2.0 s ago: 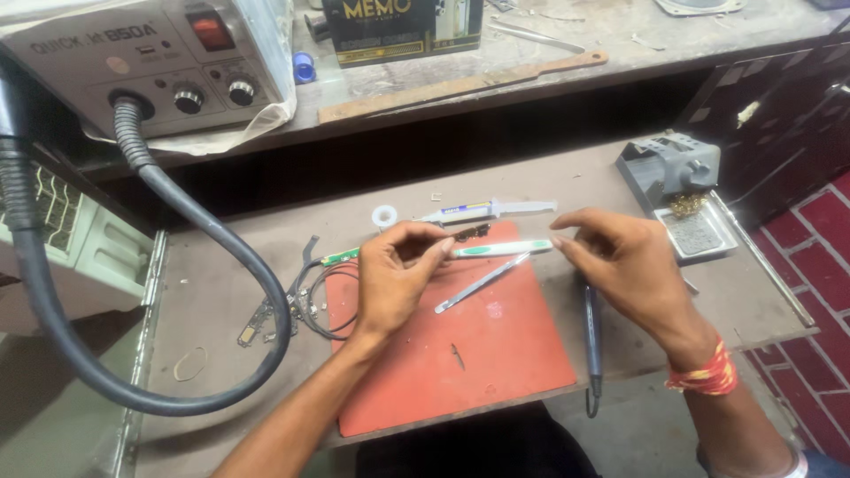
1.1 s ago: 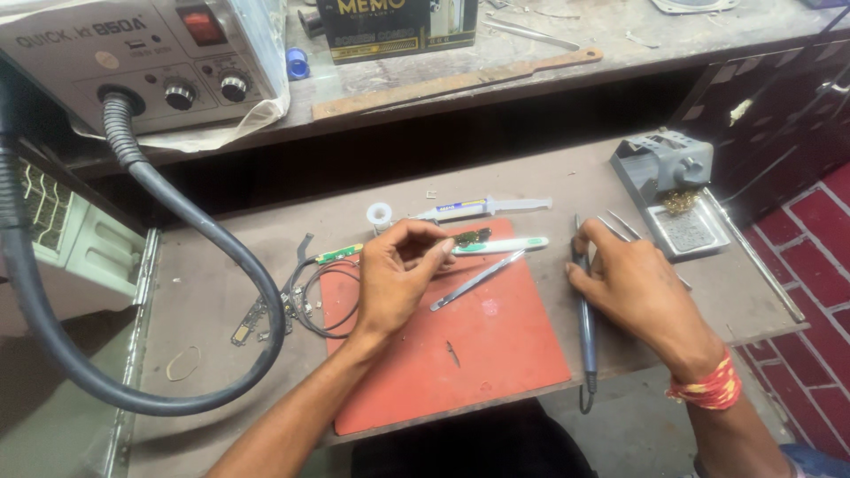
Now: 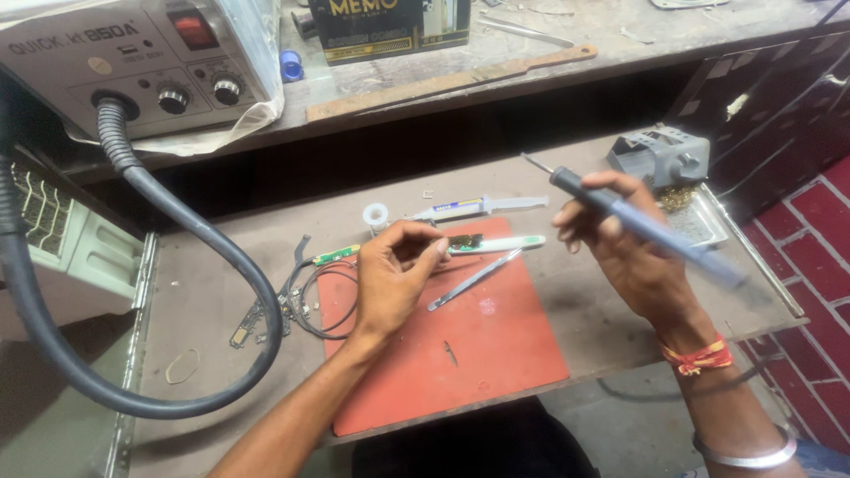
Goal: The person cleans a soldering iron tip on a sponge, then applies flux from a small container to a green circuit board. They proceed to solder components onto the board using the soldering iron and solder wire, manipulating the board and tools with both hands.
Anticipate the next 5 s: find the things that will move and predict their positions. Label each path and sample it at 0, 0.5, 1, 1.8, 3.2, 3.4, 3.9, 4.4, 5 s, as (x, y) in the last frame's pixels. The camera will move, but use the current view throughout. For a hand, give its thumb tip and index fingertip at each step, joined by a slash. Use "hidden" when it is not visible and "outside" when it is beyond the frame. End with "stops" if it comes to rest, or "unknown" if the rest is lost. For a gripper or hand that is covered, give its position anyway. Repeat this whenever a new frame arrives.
blue soldering iron: (635, 222) (666, 207) (652, 212) (680, 223) outside outside outside stops
small green circuit board: (462, 243) (456, 244) (453, 244) (453, 270) (487, 263) stops
left hand: (443, 245)/(443, 239) (441, 245)/(440, 237) (438, 245)/(441, 236) (443, 262)/(437, 259) (699, 191)/(703, 131) (701, 180)/(689, 125) (692, 179)/(689, 135) (685, 178)/(694, 134) (675, 168)/(694, 136)
right hand: (611, 226)/(587, 189) (681, 188)/(648, 203) (667, 197)/(643, 214) (669, 190)/(645, 210) (827, 204)/(819, 209) (826, 206)/(815, 213) (802, 203)/(793, 208) (798, 202)/(791, 207) (790, 203)/(787, 207)

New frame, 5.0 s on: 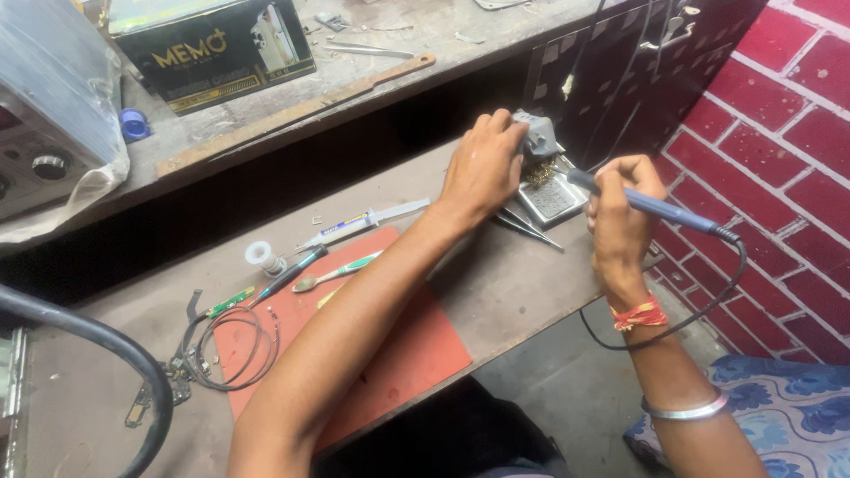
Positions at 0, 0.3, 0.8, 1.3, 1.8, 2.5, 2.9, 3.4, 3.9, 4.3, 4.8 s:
blue soldering iron: (635, 199) (624, 200) (613, 192) (615, 190) (620, 189) (614, 186) (600, 197) (632, 197) (656, 191) (648, 191) (604, 180)
left hand: (519, 158)/(526, 128) (520, 160)/(525, 130) (523, 172)/(524, 131) (523, 181)/(525, 133) (504, 176)/(524, 130) (512, 181)/(522, 133) (503, 173)/(526, 129) (505, 178)/(523, 135) (534, 179)/(525, 139) (525, 157)/(531, 137) (529, 177)/(527, 140)
right hand: (605, 171)/(604, 175) (590, 173)/(590, 175) (576, 171)/(579, 179) (576, 170)/(578, 176) (579, 166)/(579, 172) (575, 164)/(576, 171) (561, 178)/(562, 181) (595, 173)/(595, 183) (621, 161)/(614, 172) (608, 167)/(604, 174) (560, 164)/(564, 171)

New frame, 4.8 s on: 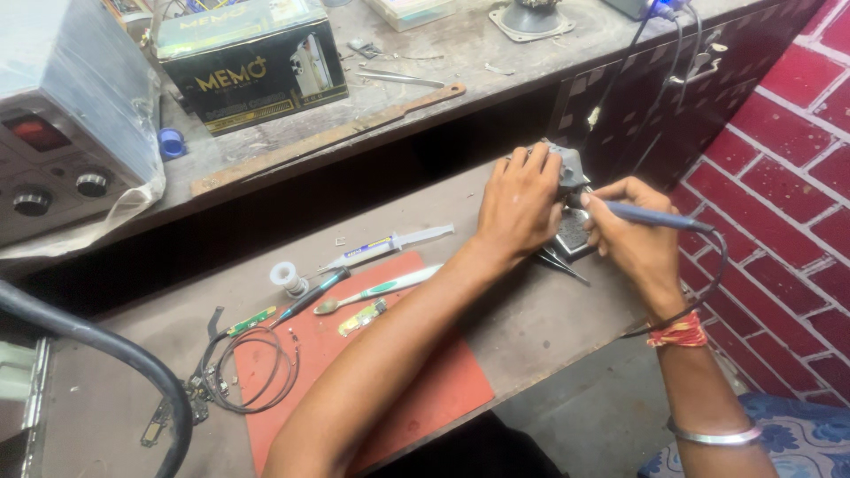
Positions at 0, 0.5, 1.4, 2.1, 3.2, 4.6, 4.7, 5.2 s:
blue soldering iron: (632, 212) (662, 218) (663, 220) (655, 222) (657, 226) (625, 231) stops
left hand: (554, 206)/(554, 170) (544, 190)/(552, 168) (541, 200)/(548, 173) (540, 200)/(549, 167) (536, 210)/(554, 162) stops
right hand: (587, 195)/(590, 201) (615, 194)/(614, 202) (618, 197)/(619, 202) (609, 198)/(608, 203) (611, 203)/(608, 206) (589, 212)/(588, 211) (594, 211)/(594, 208) (587, 212)/(586, 211)

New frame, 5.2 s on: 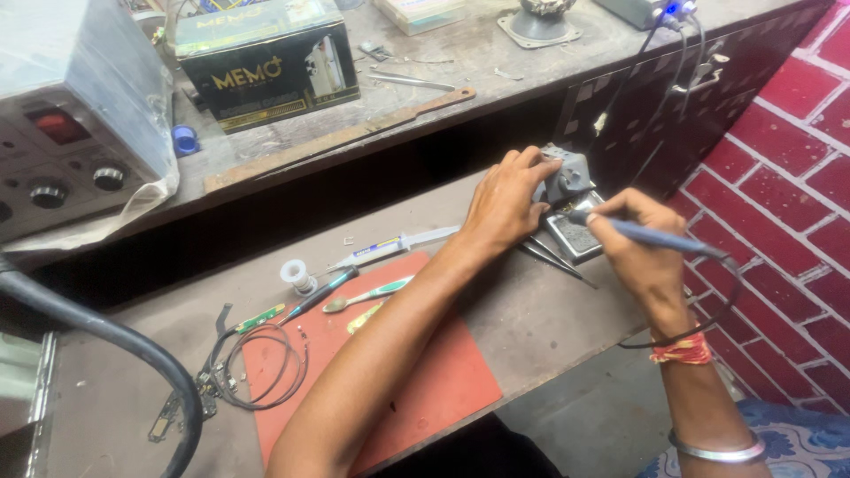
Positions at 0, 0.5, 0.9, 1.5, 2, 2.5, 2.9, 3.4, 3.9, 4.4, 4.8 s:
blue soldering iron: (635, 232) (629, 230) (644, 233) (699, 230) (662, 225) (663, 228) (652, 226) (657, 227) (649, 223) stops
left hand: (545, 209)/(559, 161) (535, 209)/(558, 162) (527, 208)/(556, 164) stops
right hand: (595, 214)/(594, 213) (595, 212)/(597, 212) (606, 214)/(600, 217) (676, 206)/(661, 218) (618, 206)/(613, 211) (620, 204)/(613, 213) (612, 204)/(606, 215) (621, 207)/(615, 213) (611, 204)/(605, 213) (615, 205)/(609, 213) (618, 200)/(612, 210)

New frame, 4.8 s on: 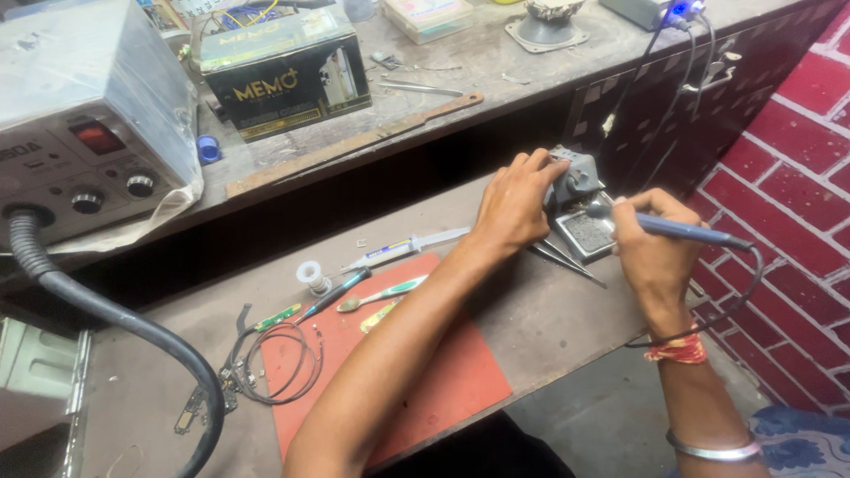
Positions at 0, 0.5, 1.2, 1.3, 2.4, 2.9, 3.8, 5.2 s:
blue soldering iron: (656, 226) (656, 227) (647, 228) (648, 228) (687, 224) (633, 221) (490, 238) (463, 240)
small white solder wire spool: (313, 278) (313, 278) (313, 278) (313, 278) (313, 278) (313, 278) (302, 283) (333, 247)
left hand: (533, 210)/(565, 165) (534, 212)/(564, 165) (535, 211)/(565, 167) (536, 211)/(566, 166) (531, 214)/(563, 163) (430, 208)/(462, 182) (304, 294)/(294, 258) (335, 258)/(326, 232)
right hand: (623, 199)/(618, 209) (627, 203)/(621, 212) (621, 205)/(618, 212) (622, 204)/(620, 214) (661, 195)/(656, 213) (609, 197)/(598, 214) (432, 244)/(436, 232) (422, 239)/(426, 245)

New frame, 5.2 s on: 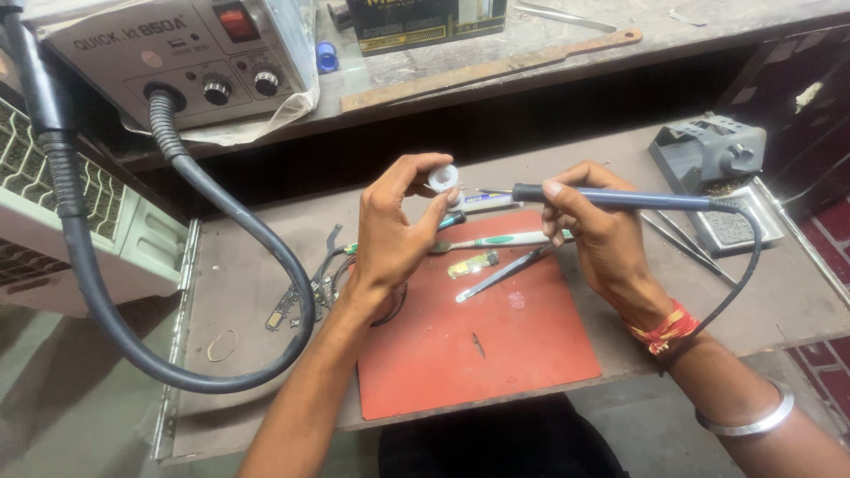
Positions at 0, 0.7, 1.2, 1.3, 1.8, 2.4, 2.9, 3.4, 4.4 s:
blue soldering iron: (600, 198) (595, 198) (595, 199) (596, 199) (596, 199) (594, 200) (594, 201) (594, 201) (581, 205)
small white solder wire spool: (445, 182) (446, 184) (447, 185) (446, 185) (446, 185) (447, 185) (446, 185) (445, 185) (400, 201)
left hand: (453, 193)/(450, 161) (452, 197)/(451, 163) (453, 198)/(450, 163) (453, 198)/(450, 164) (454, 197)/(451, 164) (455, 197)/(452, 164) (454, 196)/(451, 166) (453, 199)/(448, 165) (406, 207)/(405, 183)
right hand: (550, 188)/(552, 197) (548, 189)/(549, 197) (549, 189)/(550, 199) (549, 189)/(550, 199) (549, 189)/(551, 199) (549, 190)/(549, 199) (549, 190)/(548, 200) (549, 191)/(549, 200) (531, 202)/(535, 206)

